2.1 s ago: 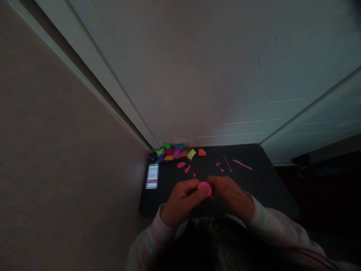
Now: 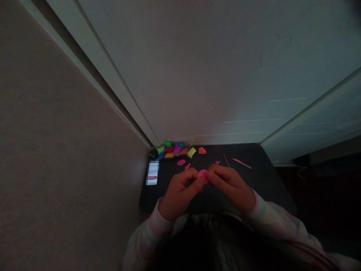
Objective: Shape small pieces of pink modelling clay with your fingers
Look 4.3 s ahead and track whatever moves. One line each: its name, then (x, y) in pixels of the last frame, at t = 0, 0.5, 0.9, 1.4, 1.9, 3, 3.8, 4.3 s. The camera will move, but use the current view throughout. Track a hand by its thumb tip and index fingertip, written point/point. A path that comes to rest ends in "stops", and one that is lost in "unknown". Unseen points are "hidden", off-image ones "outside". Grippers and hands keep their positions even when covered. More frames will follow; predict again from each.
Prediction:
round piece of pink modelling clay: (203, 175) (203, 175) (204, 175) (204, 172) (205, 174) (206, 175) (205, 169) (204, 166)
left hand: (206, 178)/(203, 191) (203, 175)/(206, 181) (203, 174)/(207, 180) (205, 175)/(207, 177) (209, 179)/(208, 179) (211, 181)/(212, 183) (206, 172)/(207, 176) (204, 169)/(205, 170)
right hand: (205, 174)/(208, 188) (204, 173)/(203, 179) (203, 173)/(203, 177) (205, 172)/(203, 175) (207, 170)/(206, 176) (206, 172)/(208, 177) (207, 169)/(204, 173) (207, 168)/(205, 171)

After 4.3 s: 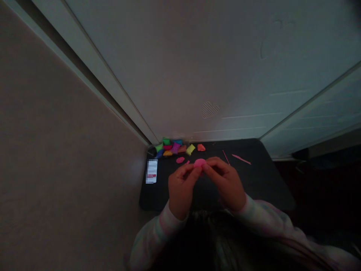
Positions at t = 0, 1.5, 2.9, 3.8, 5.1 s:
round piece of pink modelling clay: (200, 163) (198, 164) (205, 181) (203, 173) (201, 167)
left hand: (200, 166)/(201, 168) (195, 165)/(191, 157) (202, 181)/(202, 179) (202, 175)/(204, 176) (201, 172)/(204, 172)
right hand: (202, 166)/(201, 169) (200, 167)/(198, 167) (215, 189)/(205, 182) (205, 176)/(202, 174) (201, 171)/(198, 171)

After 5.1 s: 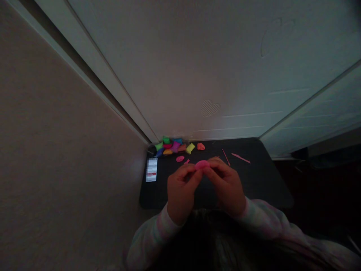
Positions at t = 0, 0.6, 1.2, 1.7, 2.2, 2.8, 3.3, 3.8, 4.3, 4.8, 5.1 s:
round piece of pink modelling clay: (202, 166) (203, 162) (204, 163) (201, 168) (201, 166) (199, 163) (199, 161) (198, 166) (205, 174) stops
left hand: (202, 171)/(205, 170) (201, 168)/(204, 168) (202, 169)/(205, 169) (202, 170)/(205, 171) (201, 169)/(201, 163) (199, 165)/(197, 161) (197, 164)/(196, 162) (195, 167)/(191, 161) (196, 181)/(203, 174) (206, 189)/(208, 184) (203, 185)/(206, 182)
right hand: (202, 169)/(198, 169) (206, 164)/(201, 163) (207, 162)/(204, 163) (202, 166)/(200, 162) (203, 165)/(200, 168) (199, 165)/(197, 168) (199, 165)/(200, 169) (205, 175)/(199, 167) (214, 181)/(206, 177) (214, 185)/(210, 182) (212, 184)/(210, 181)

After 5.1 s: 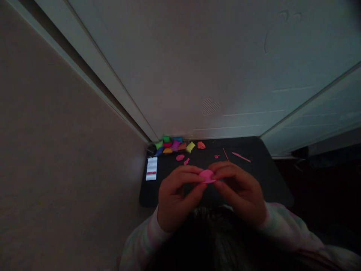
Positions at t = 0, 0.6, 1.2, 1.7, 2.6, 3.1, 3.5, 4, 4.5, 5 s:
round piece of pink modelling clay: (207, 177) (208, 181) (208, 181) (210, 183) (207, 180) (207, 179) (205, 170) (204, 166) stops
left hand: (204, 186)/(207, 183) (204, 189)/(202, 178) (204, 189)/(201, 176) (205, 191)/(203, 178) (204, 186)/(197, 167) (205, 184)/(194, 169) (204, 177)/(199, 164) (199, 168)/(200, 168) (200, 167)/(202, 165) (204, 169)/(202, 163)
right hand: (213, 184)/(211, 182) (213, 189)/(216, 183) (212, 188)/(217, 180) (213, 189)/(217, 178) (210, 183)/(208, 176) (209, 182)/(207, 181) (210, 171)/(209, 173) (205, 168)/(206, 169) stops

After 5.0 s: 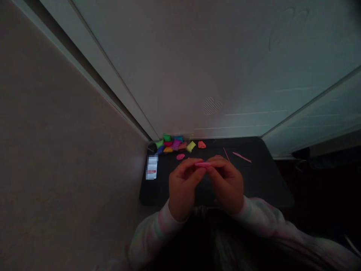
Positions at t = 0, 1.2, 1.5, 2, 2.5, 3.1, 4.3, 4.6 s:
round piece of pink modelling clay: (204, 164) (201, 168) (200, 172) (200, 172) (201, 171) (200, 170) (198, 162) (198, 162)
left hand: (203, 168)/(201, 162) (198, 169)/(200, 164) (199, 175)/(203, 171) (198, 173)/(197, 173) (198, 173)/(197, 174) (194, 173)/(198, 171) (198, 164)/(196, 162) (198, 164)/(196, 162)
right hand: (205, 168)/(205, 168) (200, 171)/(199, 170) (201, 175)/(199, 171) (202, 175)/(201, 173) (202, 174)/(203, 172) (207, 172)/(203, 174) (199, 164)/(200, 163) (198, 163)/(200, 162)

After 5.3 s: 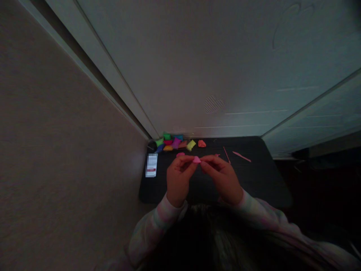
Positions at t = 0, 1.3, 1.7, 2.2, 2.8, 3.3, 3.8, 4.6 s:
round piece of pink modelling clay: (197, 160) (201, 183) (201, 179) (203, 172) (206, 175) (204, 176) (205, 175) (202, 170)
left hand: (197, 162)/(194, 159) (203, 185)/(196, 179) (203, 182)/(200, 174) (198, 171)/(197, 160) (204, 174)/(203, 175) (202, 177)/(206, 177) (205, 176)/(204, 176) (199, 168)/(202, 170)
right hand: (200, 164)/(198, 162) (201, 184)/(201, 186) (201, 181)/(203, 180) (202, 174)/(203, 170) (208, 176)/(209, 172) (206, 175)/(203, 175) (206, 173)/(204, 173) (203, 168)/(202, 169)

